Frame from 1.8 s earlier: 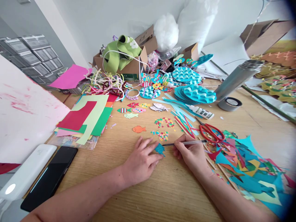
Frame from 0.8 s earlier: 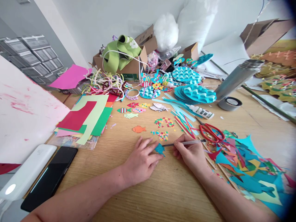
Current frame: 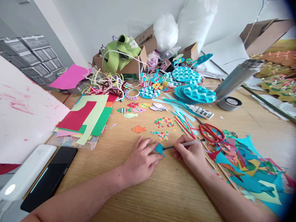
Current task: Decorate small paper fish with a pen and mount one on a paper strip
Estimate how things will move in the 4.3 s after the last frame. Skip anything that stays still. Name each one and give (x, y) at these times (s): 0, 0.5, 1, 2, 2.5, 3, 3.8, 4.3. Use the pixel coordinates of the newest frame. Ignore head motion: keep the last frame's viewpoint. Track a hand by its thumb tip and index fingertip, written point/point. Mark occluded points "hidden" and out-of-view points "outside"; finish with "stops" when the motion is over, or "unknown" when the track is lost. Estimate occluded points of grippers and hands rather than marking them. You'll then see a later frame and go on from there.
grey pen with black tip: (184, 144) (183, 145) (189, 144) (175, 153) (172, 145) (198, 152) (183, 143) (181, 144)
left hand: (157, 161)/(164, 159) (158, 160)/(164, 158) (158, 161)/(165, 157) (144, 151)/(153, 144) (143, 152)/(153, 146) (156, 162)/(156, 163) (157, 159)/(160, 157) (158, 161)/(161, 157)
right hand: (173, 145)/(176, 148) (172, 146)/(176, 150) (178, 138)/(178, 141) (168, 149)/(165, 154) (160, 155)/(159, 141) (186, 140)/(179, 132) (168, 143)/(173, 146) (166, 143)/(171, 149)

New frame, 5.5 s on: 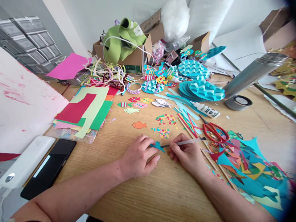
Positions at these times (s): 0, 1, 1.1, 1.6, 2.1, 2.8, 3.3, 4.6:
grey pen with black tip: (184, 142) (191, 148) (191, 148) (185, 151) (180, 152) (177, 151) (177, 149) (175, 149)
small blue paper fish: (157, 146) (156, 146) (155, 146) (152, 143) stops
left hand: (159, 157)/(160, 154) (161, 161)/(163, 150) (160, 159)/(161, 150) (155, 153)/(157, 147) (156, 155)/(157, 148) (157, 156)/(156, 144) stops
right hand: (168, 141)/(173, 146) (179, 142)/(178, 143) (178, 143)/(178, 145) (172, 146)/(174, 148) (170, 148)/(171, 152) (168, 147)/(169, 150) (169, 146)/(168, 148) (168, 147)/(167, 149)

